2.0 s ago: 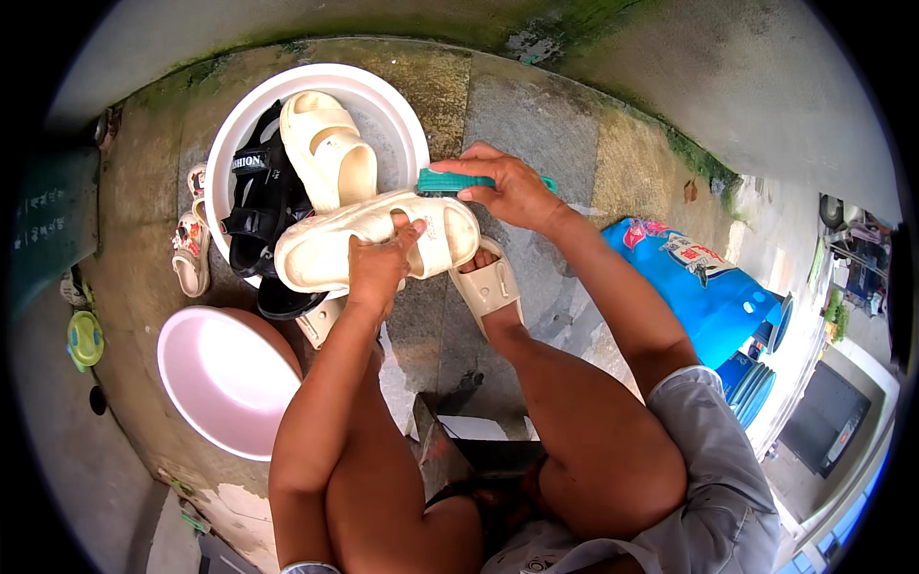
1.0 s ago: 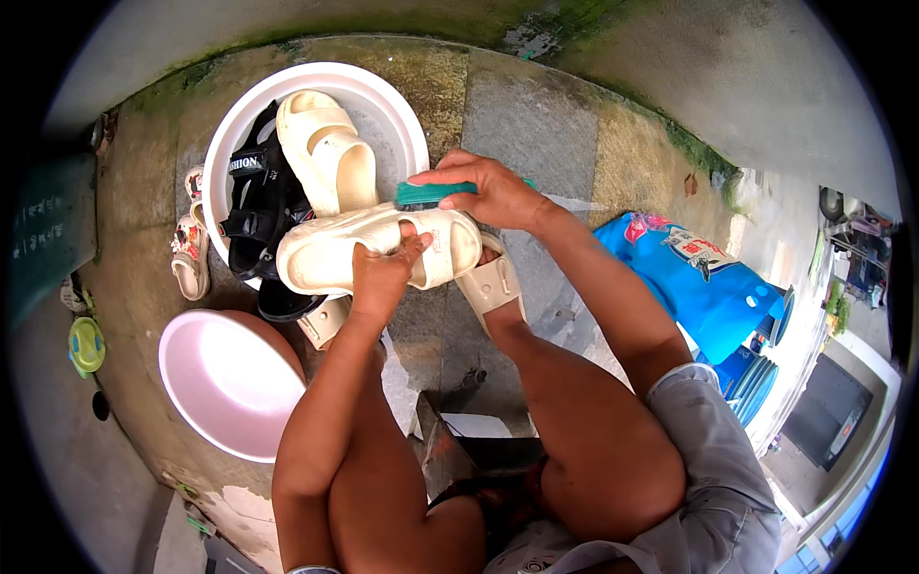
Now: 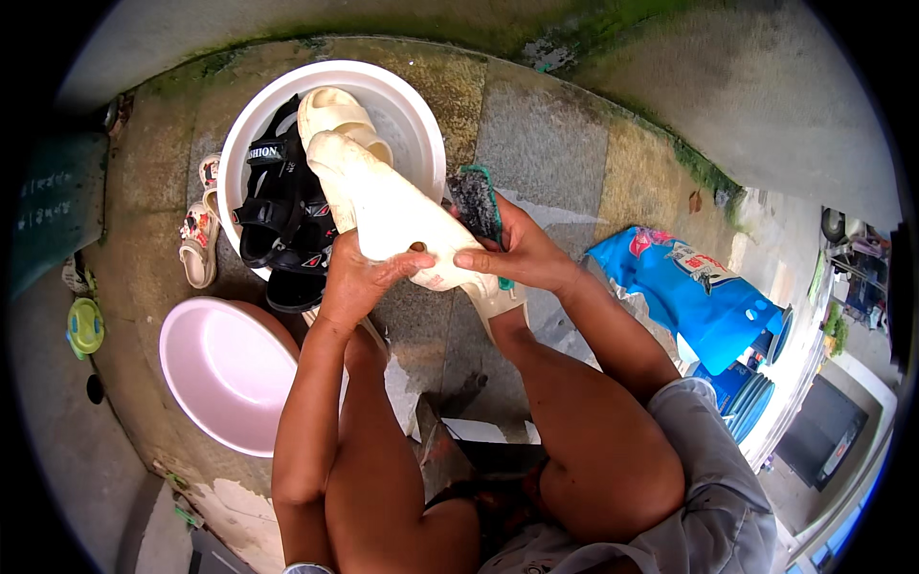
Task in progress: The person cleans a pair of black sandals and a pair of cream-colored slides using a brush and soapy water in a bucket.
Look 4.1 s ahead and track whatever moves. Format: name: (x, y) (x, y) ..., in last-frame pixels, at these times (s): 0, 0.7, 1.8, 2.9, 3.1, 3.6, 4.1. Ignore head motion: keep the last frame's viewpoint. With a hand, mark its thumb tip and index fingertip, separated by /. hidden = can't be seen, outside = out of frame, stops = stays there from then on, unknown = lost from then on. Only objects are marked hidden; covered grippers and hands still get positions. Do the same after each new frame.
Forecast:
green scrub brush: (485, 218) (407, 182) (391, 161) (426, 228) (485, 256) (559, 177) (450, 132)
cream slide sandal: (395, 215) (382, 253) (378, 265) (357, 250) (418, 247) (565, 162) (560, 202)
cream slide sandal: (342, 126) (342, 126) (342, 126) (342, 126) (342, 126) (343, 165) (396, 194)
left hand: (429, 253)/(415, 236) (355, 219)/(359, 204) (376, 256)/(356, 199) (330, 225)/(335, 198) (395, 225)/(393, 185) (361, 213)/(319, 182) (380, 265)/(356, 202)
right hand: (454, 253)/(448, 196) (378, 204)/(344, 164) (389, 174)/(379, 128) (415, 263)/(399, 215) (447, 236)/(443, 199) (561, 197)/(566, 159) (460, 143)/(449, 101)

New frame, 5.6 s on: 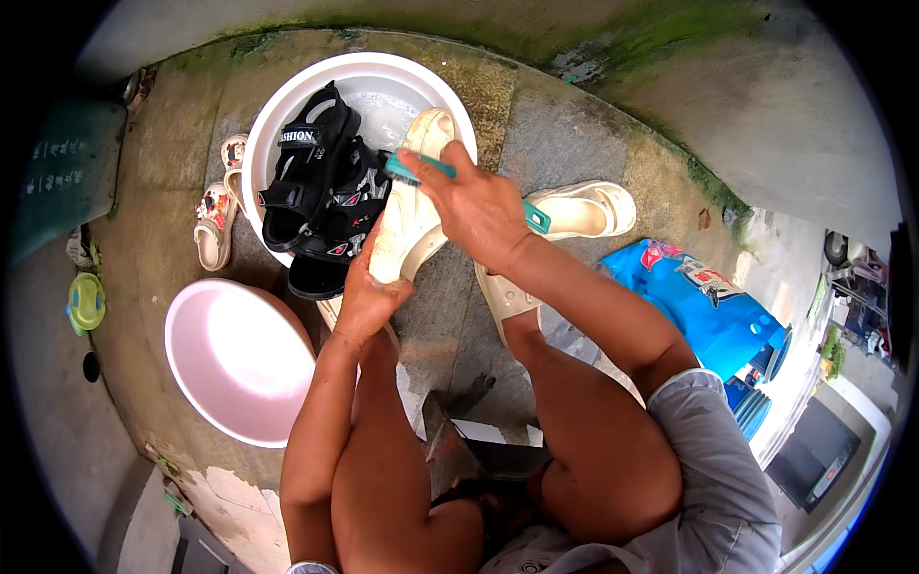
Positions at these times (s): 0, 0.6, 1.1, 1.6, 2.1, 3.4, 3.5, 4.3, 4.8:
green scrub brush: (442, 178) (437, 236) (465, 152) (465, 154) (417, 225) (462, 216) (468, 173) (520, 147) (468, 171)
cream slide sandal: (412, 201) (430, 189) (427, 201) (438, 220) (422, 269) (437, 280) (459, 274) (459, 210) (413, 221)
left hand: (410, 276)/(394, 213) (407, 283)/(401, 221) (403, 282)/(394, 215) (466, 270)/(402, 189) (433, 250)/(412, 203) (448, 263)/(429, 194) (459, 280)/(442, 190) (489, 282)/(409, 156) (406, 230)/(389, 157)
right hand: (442, 210)/(406, 170) (443, 233)/(401, 197) (453, 171)/(426, 129) (431, 172)/(455, 106) (425, 244)/(407, 181) (444, 229)/(424, 184) (466, 194)/(456, 145) (505, 161)/(499, 96) (462, 211)/(446, 129)

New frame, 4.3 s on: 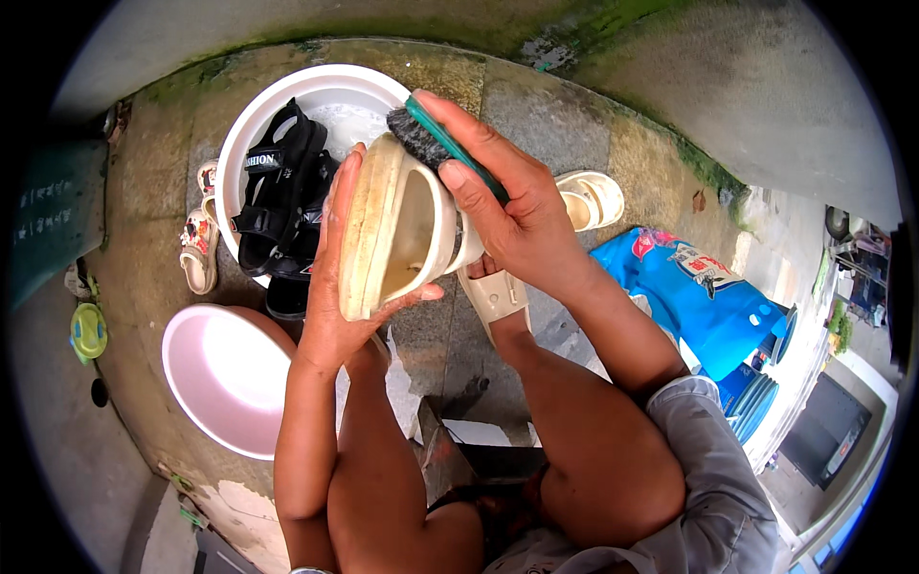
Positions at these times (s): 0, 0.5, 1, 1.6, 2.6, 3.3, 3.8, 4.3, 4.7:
green scrub brush: (457, 155) (388, 196) (367, 279) (371, 234) (390, 199) (408, 181) (407, 174) (389, 182) (392, 186)
cream slide sandal: (402, 230) (352, 248) (378, 222) (342, 246) (354, 245) (364, 242) (370, 235) (344, 244) (341, 238)
left hand: (443, 300)/(355, 175) (349, 257)/(325, 184) (354, 261)/(330, 211) (322, 283)/(306, 239) (322, 286)/(307, 250) (329, 281)/(314, 247) (329, 289)/(313, 244) (316, 285)/(285, 242) (343, 267)/(351, 267)
right hand: (442, 172)/(427, 103) (392, 237)/(353, 157) (368, 278)/(310, 243) (367, 234)/(342, 196) (378, 203)/(363, 168) (377, 186)/(362, 157) (375, 188)/(361, 160) (386, 187)/(374, 159) (390, 191)/(381, 160)

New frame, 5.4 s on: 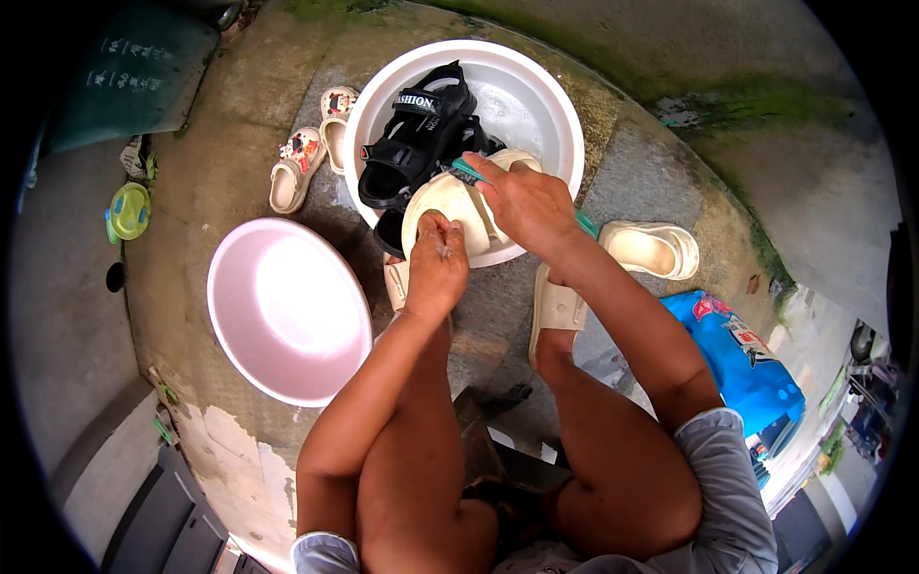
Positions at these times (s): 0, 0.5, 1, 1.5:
green scrub brush: (500, 188) (457, 231) (516, 178) (511, 186)
left hand: (454, 221)/(448, 225) (455, 243)/(450, 214) (469, 254)/(464, 201) (467, 249)/(456, 210)
right hand: (481, 186)/(469, 156) (451, 218)/(433, 184) (485, 177)/(475, 146) (492, 185)/(482, 154)

